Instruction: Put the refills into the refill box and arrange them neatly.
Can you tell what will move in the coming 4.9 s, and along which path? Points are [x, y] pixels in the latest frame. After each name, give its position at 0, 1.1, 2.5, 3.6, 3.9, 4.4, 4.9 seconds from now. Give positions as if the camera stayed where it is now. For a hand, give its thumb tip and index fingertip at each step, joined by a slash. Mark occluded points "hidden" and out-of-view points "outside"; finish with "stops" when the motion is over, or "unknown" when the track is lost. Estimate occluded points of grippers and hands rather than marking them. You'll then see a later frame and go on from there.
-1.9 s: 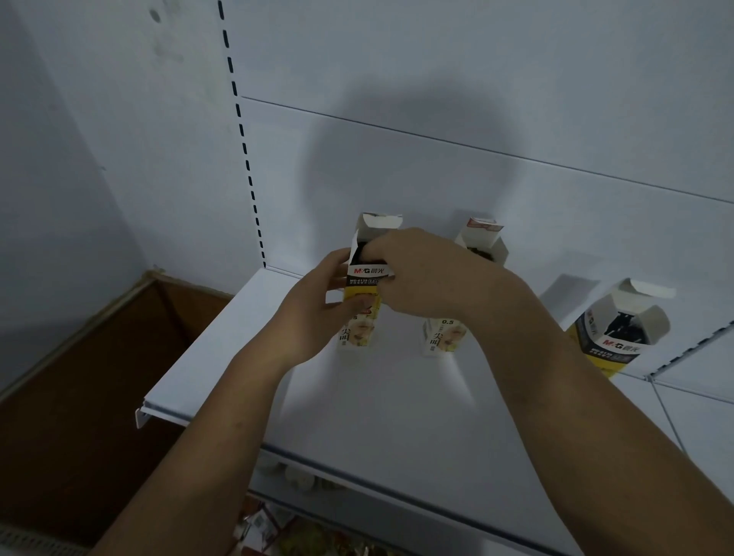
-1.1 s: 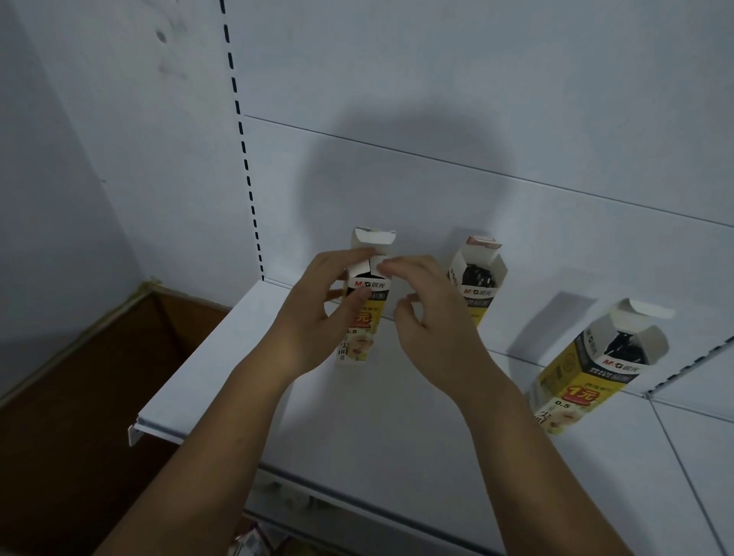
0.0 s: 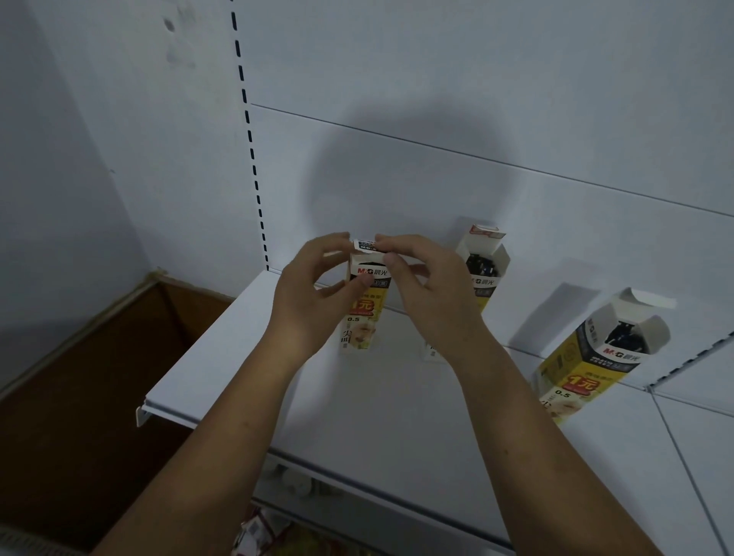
yellow pen refill box: [366, 296] [366, 298] [377, 258] stops
yellow pen refill box with red sticker: [469, 293] [469, 293] [469, 293] [480, 305] [470, 333] [465, 338] [461, 339]
left hand: [366, 274]/[355, 242] [354, 256]/[368, 246] [373, 292]/[374, 250] [472, 292]/[472, 254] [465, 305]/[476, 268] [461, 315]/[471, 289] [461, 316]/[471, 285]
right hand: [393, 252]/[378, 239] [394, 257]/[379, 252] [368, 301]/[377, 265] [483, 286]/[505, 251] [477, 313]/[486, 279] [507, 258]/[505, 234] [484, 301]/[471, 282]

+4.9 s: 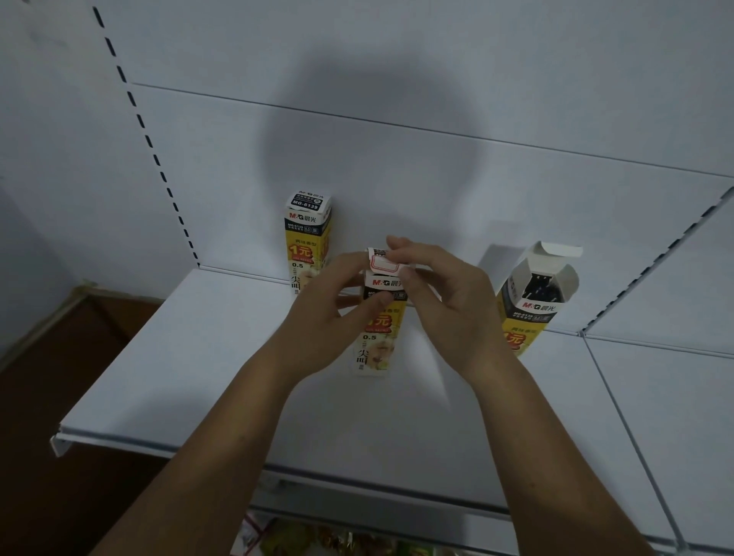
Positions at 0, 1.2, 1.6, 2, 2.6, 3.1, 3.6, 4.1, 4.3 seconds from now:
yellow pen refill box with red sticker: [381, 313] [375, 298] [372, 280] [386, 257] stops
yellow pen refill box: [525, 318] [525, 318] [525, 318] [525, 318] [525, 318] [525, 318] [517, 328] stops
left hand: [386, 289]/[392, 257] [363, 325]/[366, 256] [369, 324]/[358, 271] [381, 286]/[376, 248] [388, 281]/[376, 234] [497, 273]/[484, 222] [525, 309]/[525, 274] [520, 303]/[533, 277] [515, 297]/[524, 275]
right hand: [406, 271]/[390, 253] [374, 329]/[394, 295] [375, 326]/[382, 293] [376, 296]/[376, 265] [392, 287]/[418, 242] [550, 265]/[575, 218] [563, 296]/[555, 280] [580, 264]/[581, 236] [558, 275]/[542, 255]

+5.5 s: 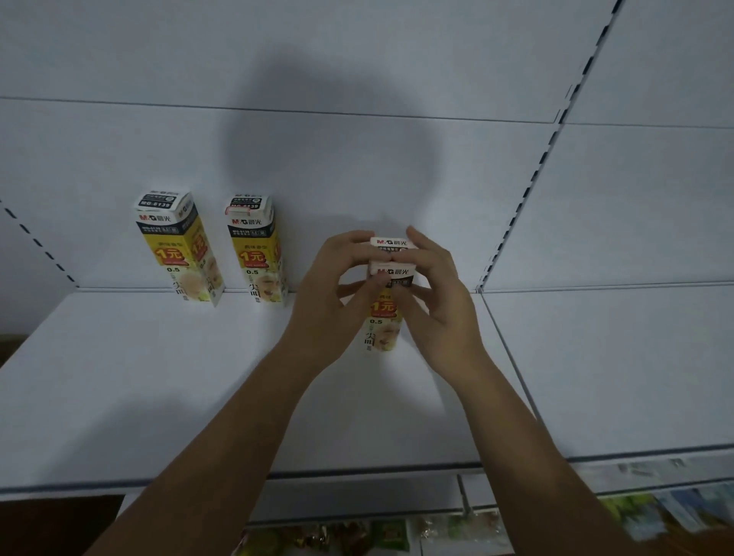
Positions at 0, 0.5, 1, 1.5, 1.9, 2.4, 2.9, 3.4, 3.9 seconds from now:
yellow pen refill box: [179, 248] [179, 248] [180, 247] [242, 254] [272, 253] [273, 253] [273, 253] [267, 254] [264, 254]
yellow pen refill box with red sticker: [256, 249] [256, 249] [256, 249] [256, 249] [292, 248] [295, 248] [295, 249] [287, 248] [284, 249]
yellow pen refill box: [387, 296] [360, 281] [321, 250] [328, 252] [338, 251] [339, 252] [340, 251] [332, 251] [331, 251]
left hand: [382, 278]/[385, 249] [348, 289]/[337, 236] [187, 260]/[147, 228] [242, 279]/[216, 251] [280, 285]/[247, 246] [285, 284]/[250, 246] [285, 282]/[251, 246] [271, 243]/[274, 197] [263, 256]/[277, 206]
right hand: [398, 287]/[395, 251] [354, 311]/[378, 249] [323, 280]/[333, 230] [323, 278]/[334, 245] [303, 280]/[339, 244] [304, 280]/[346, 245] [298, 279]/[345, 247] [328, 247]/[319, 199] [330, 255]/[306, 208]

